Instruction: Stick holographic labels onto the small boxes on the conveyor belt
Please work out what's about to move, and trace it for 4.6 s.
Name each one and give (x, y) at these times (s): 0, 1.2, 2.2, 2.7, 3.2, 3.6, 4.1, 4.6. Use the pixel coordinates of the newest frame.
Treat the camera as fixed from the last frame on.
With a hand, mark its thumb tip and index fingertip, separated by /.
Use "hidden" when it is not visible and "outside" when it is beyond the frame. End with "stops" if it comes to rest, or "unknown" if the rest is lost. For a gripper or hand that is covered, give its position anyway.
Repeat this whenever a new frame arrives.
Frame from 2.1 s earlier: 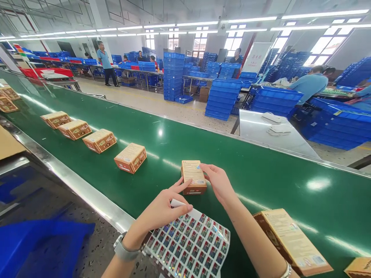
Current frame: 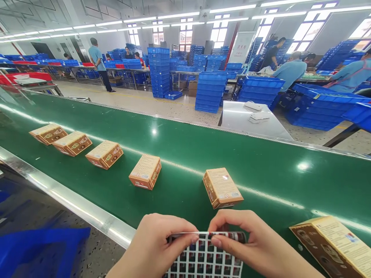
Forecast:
sheet of holographic labels: (204, 256) (197, 253) (198, 254) (220, 262) (242, 273) (238, 265) (216, 254) (206, 255)
holographic label: hidden (226, 222) (225, 190) (218, 182) (232, 188) outside stops
left hand: (197, 234)/(201, 247) (187, 229)/(186, 250) (189, 235)/(185, 250) (207, 251)/(208, 261) (223, 262)/(228, 275) (224, 249)/(226, 261) (207, 230)/(207, 248) (196, 235)/(196, 248)
right hand: (211, 237)/(212, 244) (221, 223)/(220, 231) (230, 193)/(227, 195) (220, 182)/(220, 188) (232, 187)/(235, 192) (256, 191)/(250, 187) (248, 234)/(241, 239) (217, 176)/(213, 179)

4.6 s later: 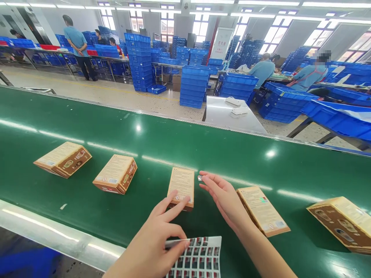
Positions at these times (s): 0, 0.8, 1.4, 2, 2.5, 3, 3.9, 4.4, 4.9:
sheet of holographic labels: (194, 259) (223, 265) (217, 258) (191, 262) (190, 261) (207, 266) (201, 263) (168, 251) (189, 256)
holographic label: (200, 178) (212, 186) (328, 222) stops
holographic label: hidden hidden hidden (218, 206) (192, 184) (206, 187) (272, 208) stops
holographic label: hidden hidden hidden hidden hidden hidden hidden (182, 182) (191, 186)
left hand: (184, 239)/(184, 253) (209, 253)/(211, 264) (204, 238)/(203, 254) (176, 239)/(175, 258) (178, 241)/(179, 261) (193, 250)/(193, 269) (191, 237)/(192, 254) (159, 222)/(158, 237) (174, 232)/(175, 251)
right hand: (203, 175)/(199, 178) (212, 184)/(214, 190) (238, 212)/(229, 209) (219, 205)/(218, 212) (195, 180)/(193, 185) (205, 183)/(208, 189) (215, 236)/(207, 243) (186, 178)/(184, 184) (195, 182)/(194, 187)

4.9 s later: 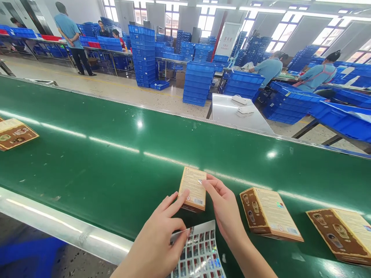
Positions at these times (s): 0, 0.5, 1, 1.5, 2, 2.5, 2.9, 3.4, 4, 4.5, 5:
sheet of holographic labels: (198, 252) (212, 257) (228, 258) (218, 244) (222, 259) (228, 270) outside outside (233, 277) outside (237, 275)
holographic label: (200, 182) (214, 182) outside stops
holographic label: hidden hidden (224, 235) (231, 214) (237, 197) (236, 201) (224, 213) (216, 206) (224, 204) (228, 199) (246, 200)
left hand: (183, 227)/(183, 246) (196, 234)/(197, 252) (213, 231)/(211, 249) (219, 250)/(206, 243) (209, 250)/(199, 249) (211, 249)/(206, 259) (221, 259)/(217, 274) (225, 256)/(220, 267) (226, 256)/(222, 275) (229, 255)/(233, 262) (224, 248)/(227, 258)
right hand: (204, 179)/(202, 184) (215, 177)/(223, 178) (238, 229)/(227, 227) (248, 234)/(244, 231) (252, 233)/(234, 201) (248, 252)/(239, 209) (245, 257)/(229, 222) (238, 254)/(220, 213) (246, 252)/(225, 212) (249, 260)/(232, 205) (257, 247)/(242, 204)

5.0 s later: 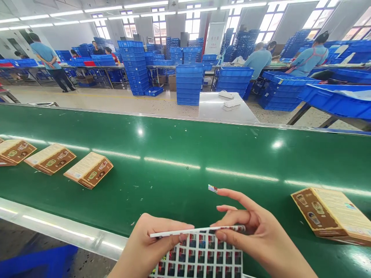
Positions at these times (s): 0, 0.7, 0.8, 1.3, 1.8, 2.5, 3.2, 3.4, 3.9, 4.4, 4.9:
sheet of holographic labels: (200, 253) (196, 242) (195, 241) (198, 235) (197, 236) (198, 238) (195, 241) (162, 252) (176, 246) (194, 246) (205, 250)
holographic label: (212, 188) (218, 179) (214, 182) (216, 173) (208, 178) (209, 179) (205, 176) (209, 167) (189, 169) (195, 179) (210, 181)
left hand: (190, 231)/(198, 242) (182, 222)/(188, 233) (181, 221)/(186, 228) (184, 216)/(186, 231) (186, 215)/(182, 238) (183, 213)/(167, 240) (182, 223)/(183, 234) (166, 250)/(169, 251) (180, 248)/(184, 244) (198, 254)/(207, 249) (216, 245)/(223, 240)
right hand: (215, 227)/(212, 193) (218, 216)/(215, 186) (218, 215)/(214, 190) (218, 212)/(217, 181) (209, 209)/(210, 185) (213, 210)/(215, 184) (218, 214)/(215, 180) (215, 186)/(212, 170) (196, 174)/(195, 172) (205, 180)/(205, 188) (212, 179)/(220, 183)

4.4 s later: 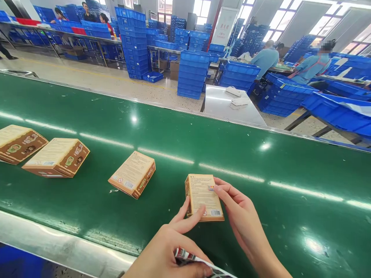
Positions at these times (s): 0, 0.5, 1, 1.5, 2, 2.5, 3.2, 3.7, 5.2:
sheet of holographic labels: (203, 265) (217, 271) (218, 269) (195, 253) (205, 266) (217, 271) (242, 274) (204, 258) (223, 268)
holographic label: (211, 188) (227, 190) outside outside outside outside outside outside hidden
holographic label: hidden hidden hidden hidden (207, 179) (214, 184) (238, 188) stops
left hand: (209, 275)/(220, 270) (230, 265)/(238, 259) (205, 245)/(205, 261) (185, 227)/(183, 242) (194, 255)/(197, 262) (213, 270)/(222, 273) (223, 262)/(232, 267) (190, 230)/(195, 248) (211, 260)/(224, 269)
right hand: (216, 186)/(214, 193) (223, 185)/(230, 189) (266, 238)/(251, 229) (261, 239)/(253, 239) (209, 175)/(205, 178) (216, 181)/(215, 188) (252, 188)/(247, 182) (244, 239)/(239, 243) (221, 177)/(226, 175)

